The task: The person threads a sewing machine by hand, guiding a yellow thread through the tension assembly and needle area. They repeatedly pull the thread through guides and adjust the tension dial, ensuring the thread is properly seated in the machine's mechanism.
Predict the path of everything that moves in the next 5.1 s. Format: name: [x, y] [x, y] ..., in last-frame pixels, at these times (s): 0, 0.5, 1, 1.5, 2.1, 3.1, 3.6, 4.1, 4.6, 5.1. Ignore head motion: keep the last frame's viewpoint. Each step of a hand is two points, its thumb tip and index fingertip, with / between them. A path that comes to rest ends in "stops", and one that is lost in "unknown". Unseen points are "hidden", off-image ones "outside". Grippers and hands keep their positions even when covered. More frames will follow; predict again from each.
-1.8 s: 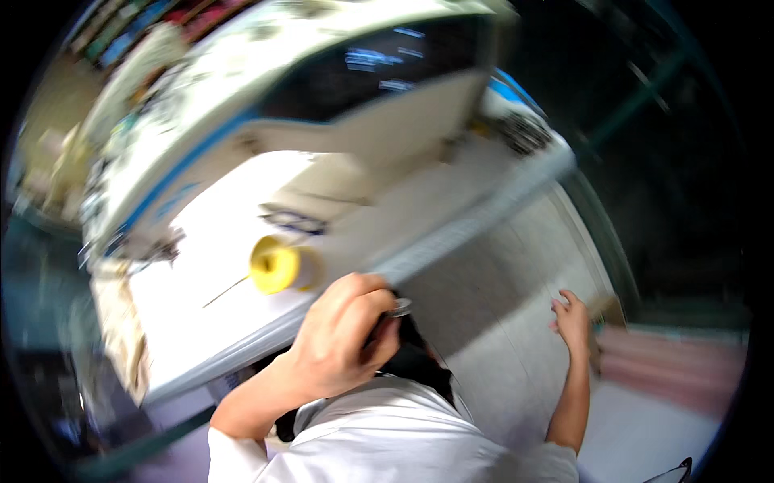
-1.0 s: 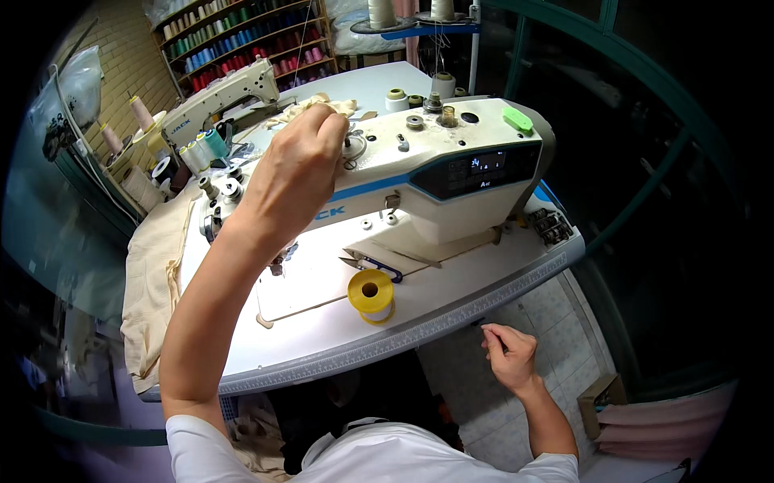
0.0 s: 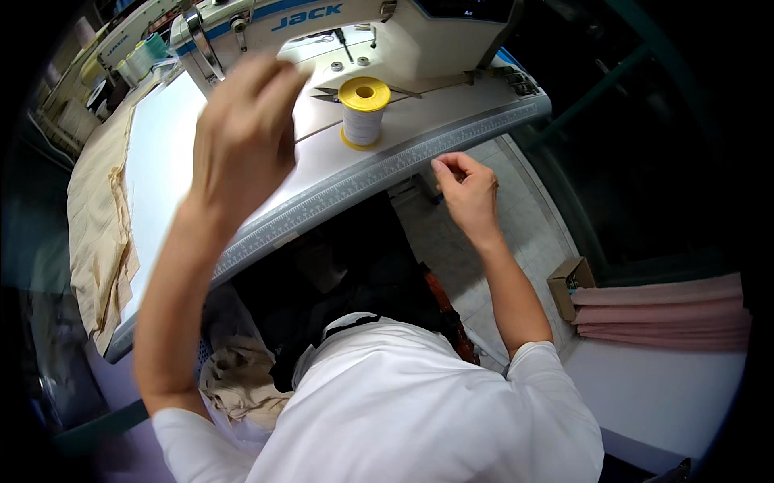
white thread strand: hidden hidden [457, 140] outside [450, 89] [417, 61] [379, 68] [375, 21] [347, 4] [340, 2]
left hand: [280, 93]/[310, 67] [331, 221]/[348, 209] [422, 141]/[417, 138] [354, 32]/[361, 36] [450, 57]/[447, 61] [396, 48]/[395, 56] [365, 38]/[370, 46] [348, 55]/[350, 54] [342, 52]/[349, 53] [338, 37]/[345, 38]
right hand: [436, 163]/[436, 164] [394, 204]/[392, 198] [469, 132]/[463, 132] outside [606, 185]/[606, 180] [458, 69]/[438, 76] [417, 63]/[375, 74] outside outside outside

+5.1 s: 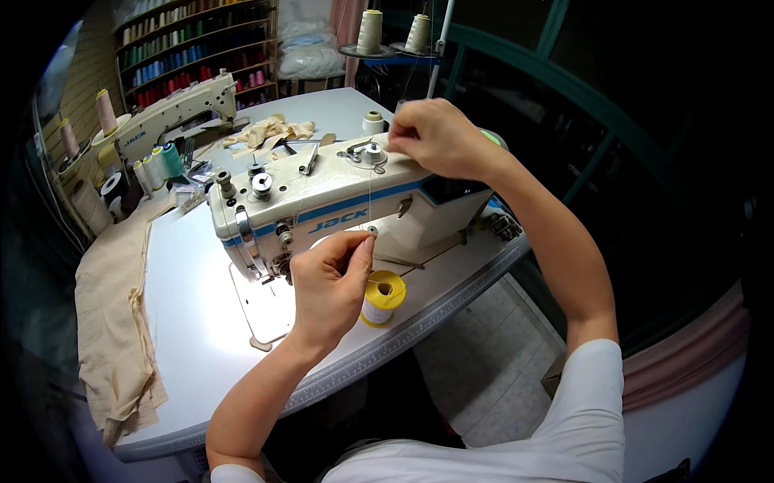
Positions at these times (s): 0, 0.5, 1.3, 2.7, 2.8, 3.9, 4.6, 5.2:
white thread strand: [370, 196] [379, 189] [375, 154] [382, 202] [382, 204] [414, 290] [413, 283] [407, 231]
left hand: [373, 243]/[377, 240] [386, 216]/[384, 216] [346, 142]/[348, 143] [383, 230]/[380, 227] [394, 243]/[393, 239] [255, 286]/[251, 271] [259, 322]/[235, 311] [278, 323]/[275, 324]
right hand: [390, 143]/[397, 142] [386, 146]/[389, 145] [384, 156]/[387, 153] [395, 163]/[389, 171] [388, 182]/[377, 191] [432, 203]/[388, 219] [439, 205]/[396, 223] [424, 209]/[388, 226]

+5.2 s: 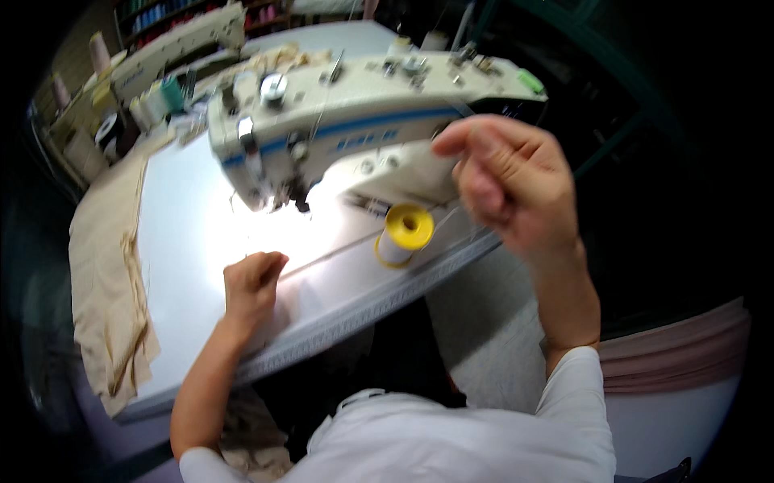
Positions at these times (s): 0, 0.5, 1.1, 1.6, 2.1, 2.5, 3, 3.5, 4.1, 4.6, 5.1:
white thread strand: [450, 156] [446, 106] [428, 113] [419, 131] [427, 142] [440, 131] [434, 110] stops
right hand: [479, 130]/[429, 146] [457, 128]/[416, 151] [434, 140]/[401, 163] [417, 190]/[390, 214] [433, 204]/[404, 222] [451, 174]/[420, 183] [441, 132]/[417, 143] stops

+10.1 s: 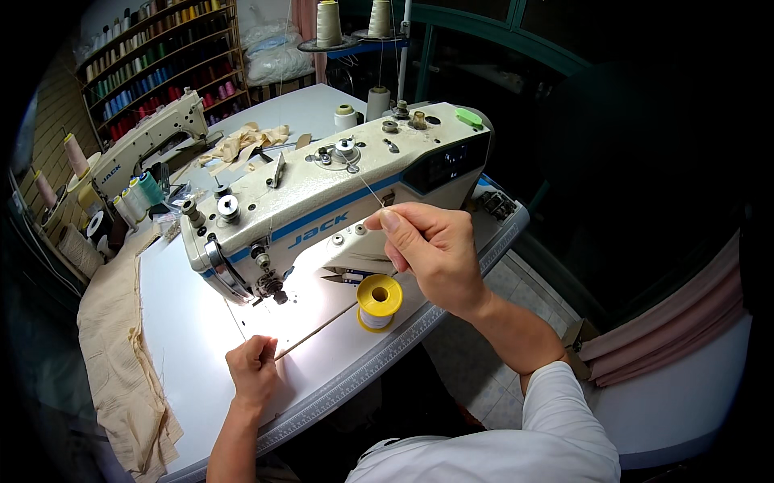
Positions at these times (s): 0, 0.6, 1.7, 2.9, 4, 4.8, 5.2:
white thread strand: [371, 191] [371, 190] [376, 187] [380, 183] [365, 160] [352, 139] [394, 356]
left hand: [273, 340]/[268, 348] [271, 342]/[267, 349] [271, 340]/[266, 347] [269, 339]/[267, 348] [322, 150]/[335, 131] [332, 122]/[330, 115] [385, 365]/[396, 350]
right hand: [388, 219]/[368, 230] [390, 216]/[368, 228] [394, 209]/[375, 224] [398, 202]/[379, 213] [380, 169]/[365, 181] [377, 150]/[357, 167] [431, 308]/[413, 342]

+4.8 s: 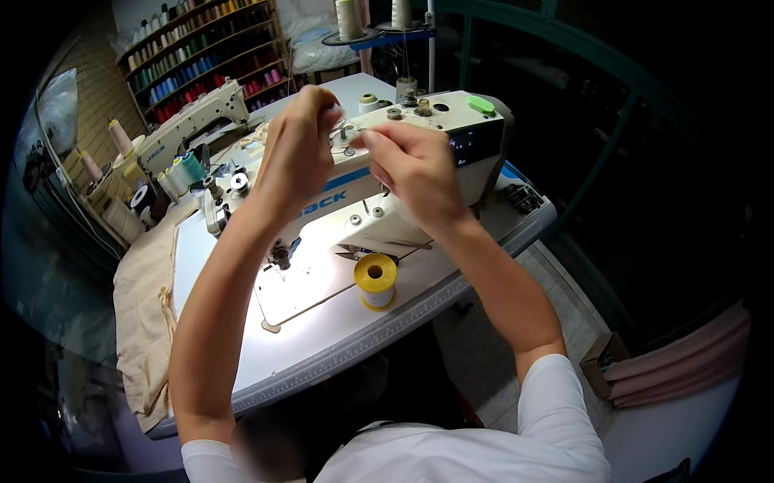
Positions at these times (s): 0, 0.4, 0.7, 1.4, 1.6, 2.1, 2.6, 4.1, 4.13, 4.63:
small metal bobbin: hidden hidden hidden [339, 356] [345, 357] [355, 359] [350, 361] hidden hidden hidden
white thread strand: [350, 128] [367, 329] [359, 319] [356, 327] [359, 341] [361, 347] [359, 349] hidden hidden hidden
left hand: [333, 113]/[331, 107] [360, 337]/[377, 327] [360, 356]/[368, 373] [329, 345]/[356, 345] [333, 345]/[358, 334] [342, 352]/[364, 340] [352, 362]/[347, 357] [341, 326]/[342, 330] [338, 328]/[340, 333] [401, 340]/[404, 337]
right hand: [368, 137]/[353, 153] [401, 287]/[380, 318] [355, 344]/[348, 357] [380, 351]/[372, 328] [373, 363]/[364, 344] [364, 354]/[361, 350] [361, 357]/[364, 353] [429, 256]/[425, 250] [434, 263]/[430, 257] [534, 295]/[536, 290]

